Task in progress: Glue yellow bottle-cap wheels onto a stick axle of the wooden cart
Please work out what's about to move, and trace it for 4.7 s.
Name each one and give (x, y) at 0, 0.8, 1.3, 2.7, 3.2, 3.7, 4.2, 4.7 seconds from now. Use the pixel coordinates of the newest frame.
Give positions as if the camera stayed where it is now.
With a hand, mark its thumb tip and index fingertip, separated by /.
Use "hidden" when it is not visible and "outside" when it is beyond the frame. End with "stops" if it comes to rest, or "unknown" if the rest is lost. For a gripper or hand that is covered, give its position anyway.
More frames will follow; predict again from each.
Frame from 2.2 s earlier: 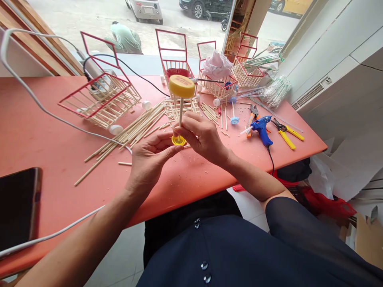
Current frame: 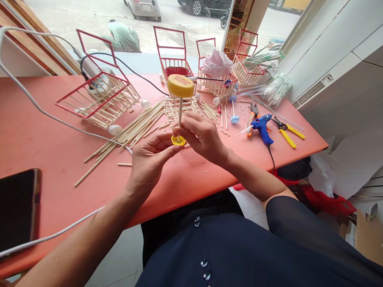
stick axle with two yellow bottle-cap wheels: (180, 113) (180, 113) (181, 112) (180, 113) (181, 113) (192, 102) (198, 102) (192, 107)
left hand: (185, 146)/(178, 132) (185, 145)/(178, 132) (184, 145)/(177, 132) (184, 145)/(177, 132) (184, 146)/(177, 133) (185, 144)/(178, 128) (180, 140)/(174, 136) (183, 142)/(170, 123)
right hand: (174, 126)/(185, 138) (175, 127)/(185, 139) (174, 126)/(185, 138) (173, 126)/(186, 138) (173, 126)/(186, 138) (180, 113)/(182, 129) (189, 100)/(186, 118) (179, 110)/(175, 125)

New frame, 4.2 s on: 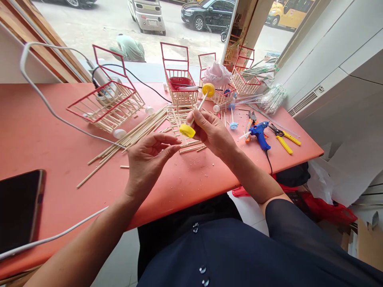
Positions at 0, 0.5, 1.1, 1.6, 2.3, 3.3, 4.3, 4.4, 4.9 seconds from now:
stick axle with two yellow bottle-cap wheels: (199, 109) (193, 114) (190, 118) (187, 122) (185, 122) stops
left hand: (182, 144)/(176, 140) (185, 146)/(173, 128) (185, 145)/(177, 130) (185, 144)/(179, 133) (182, 146)/(176, 136) (183, 146)/(180, 136) stops
right hand: (191, 108)/(188, 124) (182, 116)/(178, 129) (175, 128)/(179, 138) (175, 130)/(179, 140) (174, 131)/(182, 143) stops

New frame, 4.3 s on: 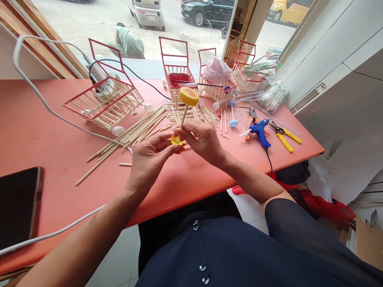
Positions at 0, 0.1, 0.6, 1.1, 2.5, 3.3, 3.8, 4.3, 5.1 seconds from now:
stick axle with two yellow bottle-cap wheels: (183, 120) (183, 120) (183, 119) (183, 119) (183, 118) (168, 135) (166, 133) (188, 127) (188, 137)
left hand: (184, 144)/(180, 134) (183, 143)/(180, 134) (184, 143)/(179, 134) (182, 144)/(177, 135) (173, 135)/(170, 126) (172, 136)/(166, 133) (169, 134)/(163, 130) (175, 145)/(166, 124) (177, 144)/(180, 138)
right hand: (174, 129)/(179, 140) (173, 129)/(179, 140) (173, 128)/(180, 141) (173, 130)/(180, 140) (176, 130)/(190, 138) (180, 125)/(179, 126) (178, 133)/(182, 134) (199, 125)/(199, 127) (198, 133)/(199, 134)

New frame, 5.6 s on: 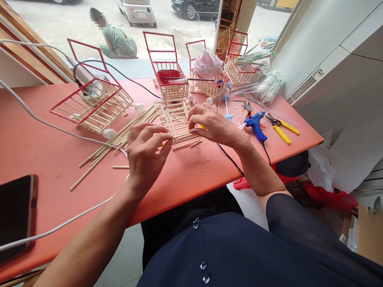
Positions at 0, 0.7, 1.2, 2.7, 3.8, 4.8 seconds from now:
stick axle with two yellow bottle-cap wheels: (181, 135) (182, 135) (182, 136) (183, 137) (182, 136) (166, 123)
blue hot glue gun: (254, 121) (254, 121) (254, 121) (254, 121) (254, 123) (286, 103)
left hand: (174, 139)/(175, 141) (175, 139)/(176, 142) (173, 137)/(175, 141) (173, 137)/(174, 141) (171, 137)/(173, 140) (156, 128)/(155, 131)
right hand: (189, 130)/(191, 132) (192, 124)/(191, 128) (191, 128)/(190, 132) (261, 86)/(250, 91) (254, 132)/(260, 123) (273, 117)/(271, 118)

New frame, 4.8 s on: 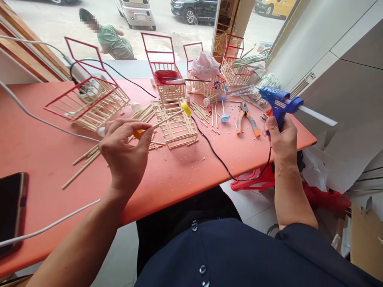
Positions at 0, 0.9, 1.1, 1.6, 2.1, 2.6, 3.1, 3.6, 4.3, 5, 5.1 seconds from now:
stick axle with two yellow bottle-cap wheels: (163, 121) (151, 117) stops
blue hot glue gun: (279, 103) (197, 127) stops
left hand: (152, 126)/(151, 129) (139, 124)/(139, 123) stops
right hand: (267, 116)/(265, 118) (201, 138)/(207, 143) (200, 138)/(209, 143) (201, 139)/(206, 140) stops

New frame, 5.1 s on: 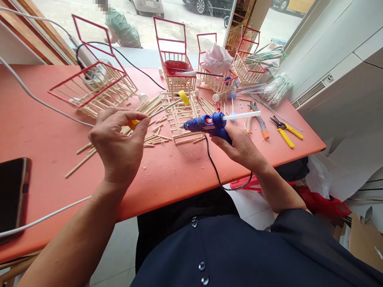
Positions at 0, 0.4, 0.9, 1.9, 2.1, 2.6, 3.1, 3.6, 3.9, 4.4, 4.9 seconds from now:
blue hot glue gun: (208, 124) (206, 125) (210, 124) (230, 120) (230, 124) stops
right hand: (210, 137)/(216, 138) (208, 138)/(212, 137) (211, 138)/(216, 139) (228, 132)/(227, 137) (229, 135)/(228, 137) (227, 136)/(227, 136) (226, 136)/(232, 139) (228, 135)/(233, 139) (229, 135)/(236, 140) (227, 136)/(232, 139) (229, 135)/(235, 140)

